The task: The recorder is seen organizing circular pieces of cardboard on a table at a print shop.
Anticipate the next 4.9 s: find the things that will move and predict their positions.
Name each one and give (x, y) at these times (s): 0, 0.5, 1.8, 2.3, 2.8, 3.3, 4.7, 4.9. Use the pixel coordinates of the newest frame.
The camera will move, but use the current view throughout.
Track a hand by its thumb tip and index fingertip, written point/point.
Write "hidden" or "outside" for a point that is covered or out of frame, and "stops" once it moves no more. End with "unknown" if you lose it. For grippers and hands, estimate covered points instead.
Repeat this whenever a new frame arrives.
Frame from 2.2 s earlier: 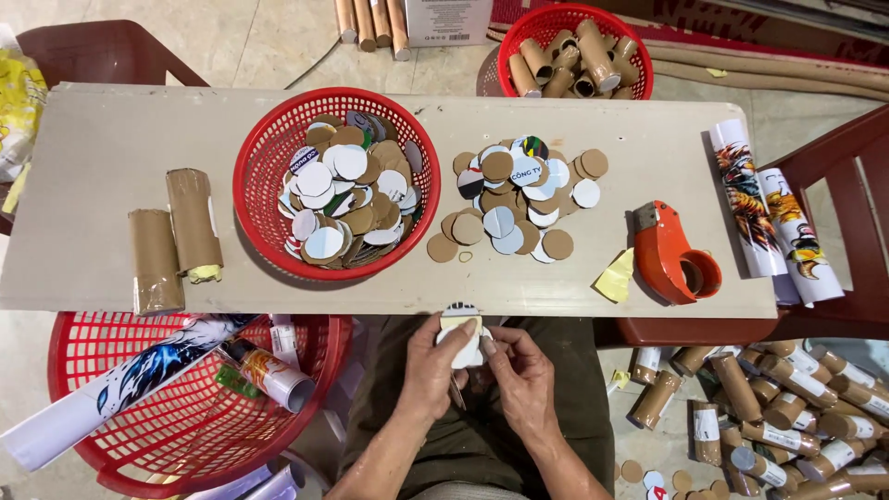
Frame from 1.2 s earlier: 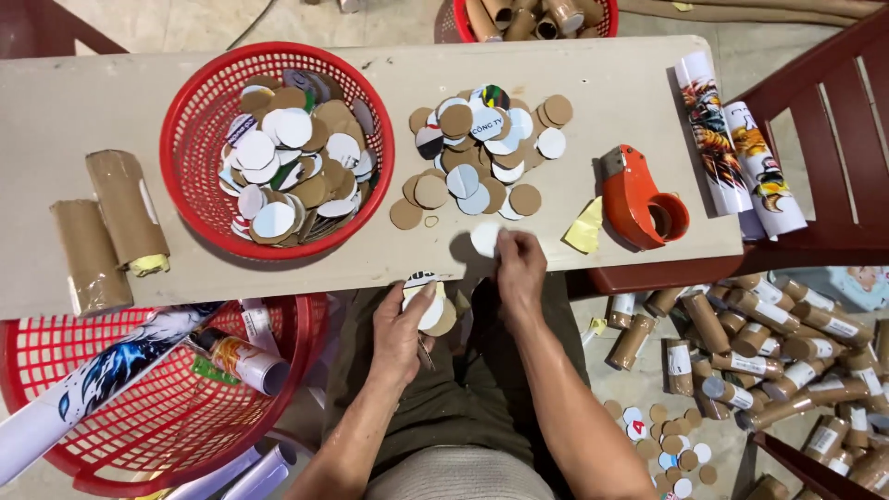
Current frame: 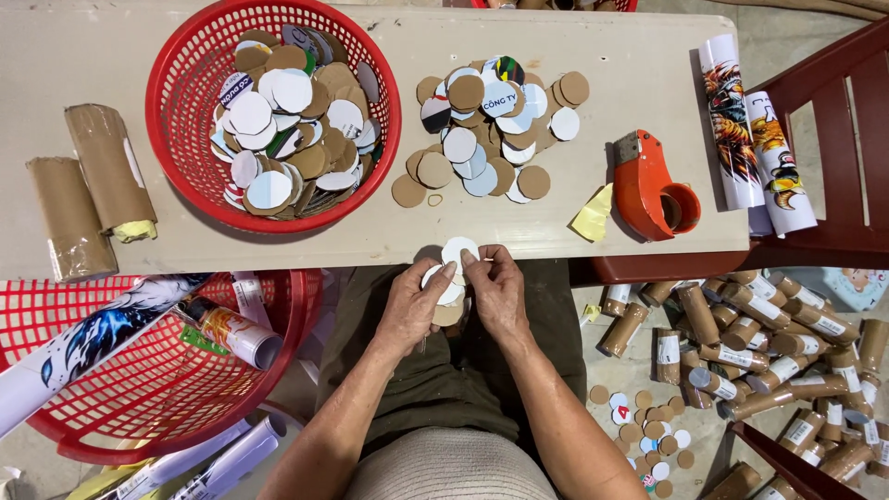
small stack of cardboard discs: (446, 289) (442, 289) (438, 291) (439, 292) (437, 292) (421, 288) (453, 251) (470, 236)
white cardboard disc: (460, 254) (481, 181) hidden hidden hidden hidden hidden hidden
cream disc with black lettering: hidden (457, 263) (457, 138) (457, 138) hidden hidden hidden hidden
white cardboard disc: hidden hidden (442, 267) (480, 185) (469, 136) hidden hidden hidden
white cardboard disc: hidden hidden hidden (443, 272) (443, 257) (470, 138) hidden hidden
white cardboard disc: hidden hidden hidden hidden hidden hidden (456, 249) (475, 229)
left hand: (451, 267)/(456, 280) (448, 267)/(453, 280) (434, 253)/(448, 273) (446, 264)/(450, 278) (433, 252)/(441, 280) (421, 263)/(425, 264) (423, 210)/(455, 220) (464, 238)/(473, 226)
right hand: (465, 256)/(468, 257) (500, 183)/(493, 200) (443, 271)/(443, 272) (496, 186)/(486, 206) (451, 250)/(448, 263) (452, 244)/(446, 254) (471, 252)/(471, 247) (492, 227)/(484, 224)

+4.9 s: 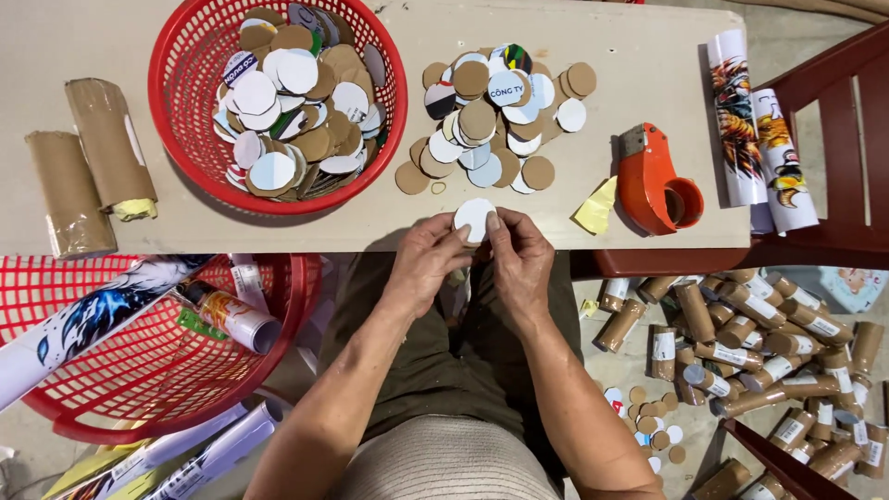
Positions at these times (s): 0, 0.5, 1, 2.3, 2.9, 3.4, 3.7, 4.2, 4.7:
small stack of cardboard discs: (469, 226) (431, 222) (465, 139) hidden hidden hidden hidden hidden hidden
white cardboard disc: (475, 219) (493, 177) (489, 126) stops
handful of brown and white cardboard discs: hidden hidden hidden (287, 99) (281, 57) (370, 181) (458, 279) (447, 285) (457, 291)
left hand: (464, 228)/(472, 216) (427, 206)/(436, 208) (467, 142)/(462, 119) (297, 117)/(280, 100) (274, 86)/(259, 76) (375, 196)/(377, 173) (457, 281)/(468, 259) (447, 254)/(452, 255) (460, 258)/(467, 261)
right hand: (492, 218)/(484, 215) (499, 181)/(494, 201) (491, 209)/(495, 195) (470, 271)/(463, 265) (472, 271)/(466, 264) (495, 238)/(504, 196) (471, 269)/(462, 245) (468, 291)/(490, 246) (472, 287)/(473, 272)

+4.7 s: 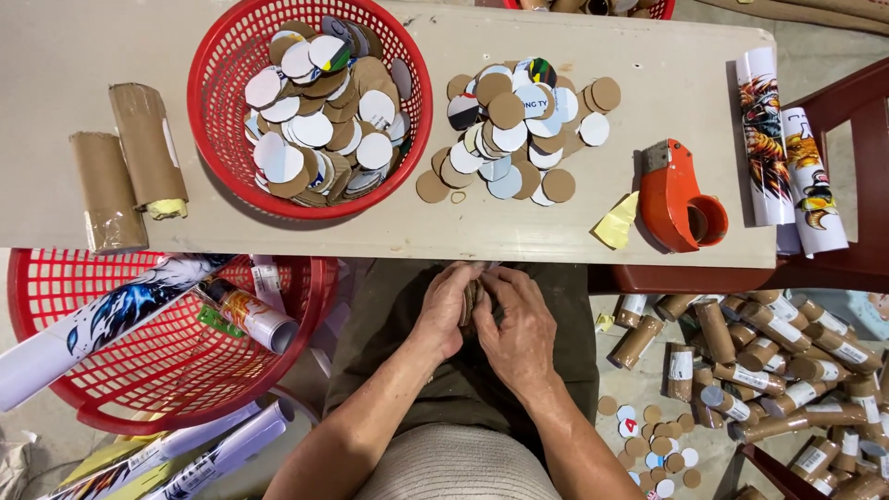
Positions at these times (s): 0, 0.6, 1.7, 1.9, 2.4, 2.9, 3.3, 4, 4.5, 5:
handful of brown and white cardboard discs: (471, 297) (467, 293) (469, 232) (467, 233) (454, 232) (455, 231) (453, 226) (452, 230) (451, 241) (452, 253)
white disc with blue print: hidden hidden hidden (486, 221) (490, 215) (504, 124) (504, 124) hidden hidden hidden
brown cardboard disc with seam: hidden hidden hidden hidden (462, 227) (459, 202) (512, 139) (499, 103) stops
brown cardboard disc: hidden hidden hidden hidden hidden (447, 216) (458, 205) (505, 126) (490, 147) (490, 147)
white cardboard disc: hidden hidden hidden hidden hidden hidden (437, 232) (455, 221) (501, 172) (507, 151)
left hand: (475, 264)/(482, 268) (465, 259)/(476, 270) (477, 217)/(466, 211) (466, 213)/(477, 200) (462, 224)/(464, 211) (458, 203)/(457, 211) (457, 211)/(454, 213) (451, 219)/(460, 218) (450, 209)/(459, 215) (459, 214)/(468, 225)
right hand: (486, 294)/(488, 278) (481, 288)/(483, 279) (478, 245)/(485, 231) (495, 230)/(489, 235) (503, 205)/(501, 223) (483, 199)/(484, 213) (531, 159)/(520, 166) (523, 154)/(509, 166) (503, 186)/(499, 206) (490, 213)/(485, 226)

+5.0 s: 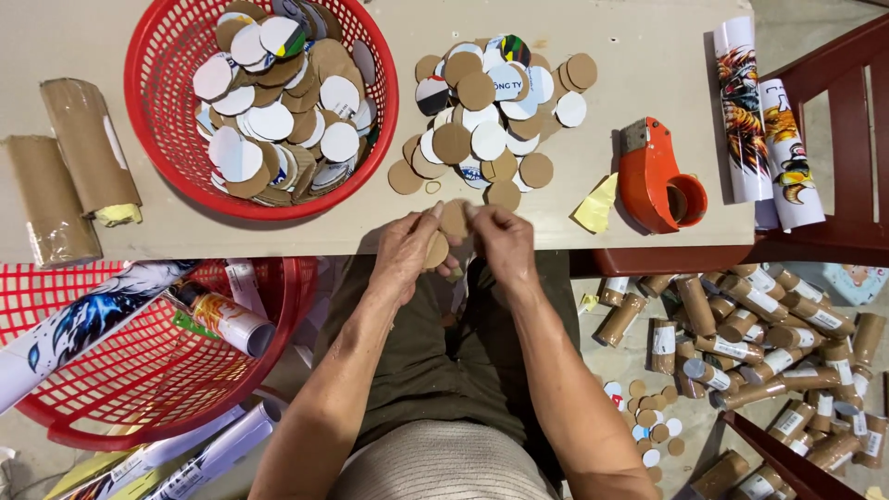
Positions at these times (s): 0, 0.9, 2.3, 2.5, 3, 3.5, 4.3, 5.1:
handful of brown and pale blue discs: hidden hidden (375, 160) (437, 231) (450, 230) (448, 202) (465, 242) (444, 230)
brown cardboard disc: hidden hidden hidden hidden (486, 247) (493, 210) hidden hidden
brown cardboard disc: hidden hidden hidden hidden (444, 220) (451, 200) (474, 209) (520, 111)
pale blue cardboard disc: hidden hidden hidden hidden hidden hidden (470, 259) (455, 243)
left hand: (439, 209)/(449, 220) (390, 182)/(374, 147) (369, 155)/(364, 114) (438, 244)/(444, 213) (438, 226)/(443, 214) (448, 205)/(451, 192) (471, 212)/(477, 216) (439, 199)/(447, 204)
right hand: (472, 206)/(467, 219) (498, 175)/(487, 169) (472, 218)/(482, 174) (460, 255)/(473, 210) (493, 249)/(490, 253) (506, 211)/(497, 217) (483, 222)/(482, 210) (528, 155)/(512, 177)

